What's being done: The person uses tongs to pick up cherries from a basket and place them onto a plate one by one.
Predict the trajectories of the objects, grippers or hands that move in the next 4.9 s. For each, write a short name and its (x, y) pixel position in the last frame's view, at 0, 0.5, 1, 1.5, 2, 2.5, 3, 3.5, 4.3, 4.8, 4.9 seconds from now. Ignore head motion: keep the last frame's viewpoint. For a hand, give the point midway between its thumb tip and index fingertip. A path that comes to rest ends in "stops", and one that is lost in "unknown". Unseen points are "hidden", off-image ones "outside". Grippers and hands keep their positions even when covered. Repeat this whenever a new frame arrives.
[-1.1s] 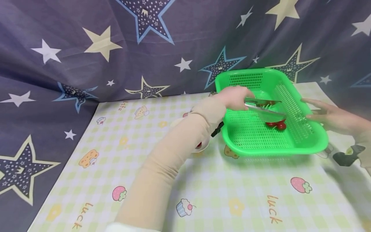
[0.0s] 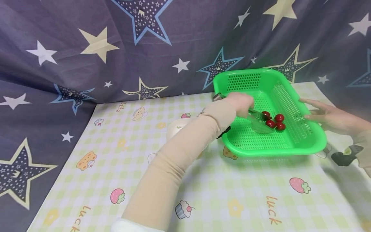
metal tongs: (252, 114) (255, 115) (255, 115) (255, 115) (254, 114) (253, 108) (250, 103) (241, 103) (226, 107) (216, 110) (213, 110)
red cherry: (270, 124) (270, 124) (272, 124) (272, 125) (273, 123) (277, 116) (278, 111) (272, 110) (259, 111) (249, 112) (246, 112)
left hand: (243, 111) (244, 110) (247, 110) (246, 110) (244, 111) (246, 107) (243, 102) (233, 103) (218, 106) (207, 111) (204, 110)

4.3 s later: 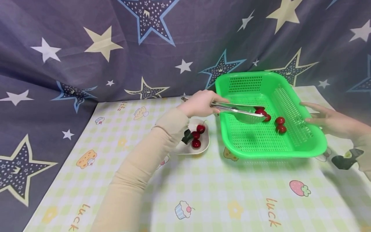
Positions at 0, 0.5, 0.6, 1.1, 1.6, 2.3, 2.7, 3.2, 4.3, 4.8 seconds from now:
metal tongs: (228, 108) (218, 111) (215, 111) (198, 112) (181, 116) (162, 128) (156, 132) (156, 134) stops
red cherry: (261, 113) (251, 114) (248, 114) (232, 112) (215, 115) (193, 125) (187, 132) (185, 135) (187, 140) (186, 141)
left hand: (220, 107) (209, 111) (206, 111) (190, 111) (175, 116) (156, 127) (150, 132) (150, 133) (153, 134) (153, 134)

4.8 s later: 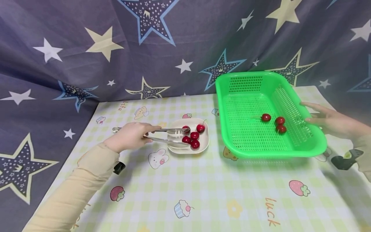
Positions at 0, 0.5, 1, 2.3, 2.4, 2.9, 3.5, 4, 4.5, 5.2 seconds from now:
metal tongs: (158, 135) (155, 135) (153, 133) (161, 120) (164, 118) (186, 109) (220, 91) (238, 85) (252, 83) (261, 94)
left hand: (153, 134) (148, 134) (145, 134) (155, 120) (158, 118) (178, 109) (209, 92) (226, 85) (239, 84) (252, 92)

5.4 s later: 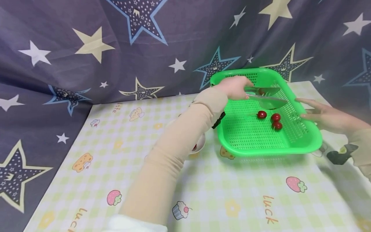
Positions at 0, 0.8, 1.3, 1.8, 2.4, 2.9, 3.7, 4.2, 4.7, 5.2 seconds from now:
metal tongs: (255, 95) (251, 104) (249, 107) (246, 107) (247, 107) (246, 107) (246, 106) (246, 103) (239, 97) (229, 99)
red cherry: (261, 115) (261, 115) (261, 115) (261, 115) (261, 115) (262, 114) (266, 112) (272, 110) (268, 98) (260, 97)
left hand: (246, 92) (242, 100) (239, 102) (235, 103) (237, 105) (237, 103) (239, 103) (240, 103) (231, 97) (221, 99)

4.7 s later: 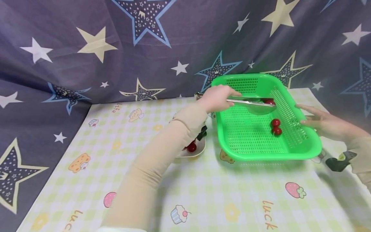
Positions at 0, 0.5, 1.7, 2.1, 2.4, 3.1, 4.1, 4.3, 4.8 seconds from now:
metal tongs: (241, 101) (231, 103) (202, 114) (183, 115) (174, 115) (156, 128) (147, 137) (148, 137) (153, 138)
red cherry: (270, 103) (262, 101) (229, 110) (209, 108) (201, 107) (182, 120) (174, 132) (174, 133) (178, 139)
left hand: (233, 101) (223, 103) (195, 115) (177, 115) (169, 115) (151, 128) (143, 137) (143, 137) (147, 137)

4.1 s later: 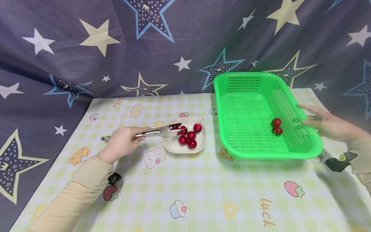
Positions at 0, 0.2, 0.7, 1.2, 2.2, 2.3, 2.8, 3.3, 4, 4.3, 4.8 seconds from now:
metal tongs: (148, 133) (149, 133) (154, 134) (153, 133) (154, 129) (156, 129) (162, 127) (174, 121) (200, 106) (215, 99) (237, 96)
red cherry: (175, 129) (176, 129) (179, 135) (181, 139) stops
left hand: (144, 132) (144, 133) (148, 133) (148, 133) (148, 128) (150, 128) (156, 125) (167, 120) (192, 105) (206, 99) (227, 96)

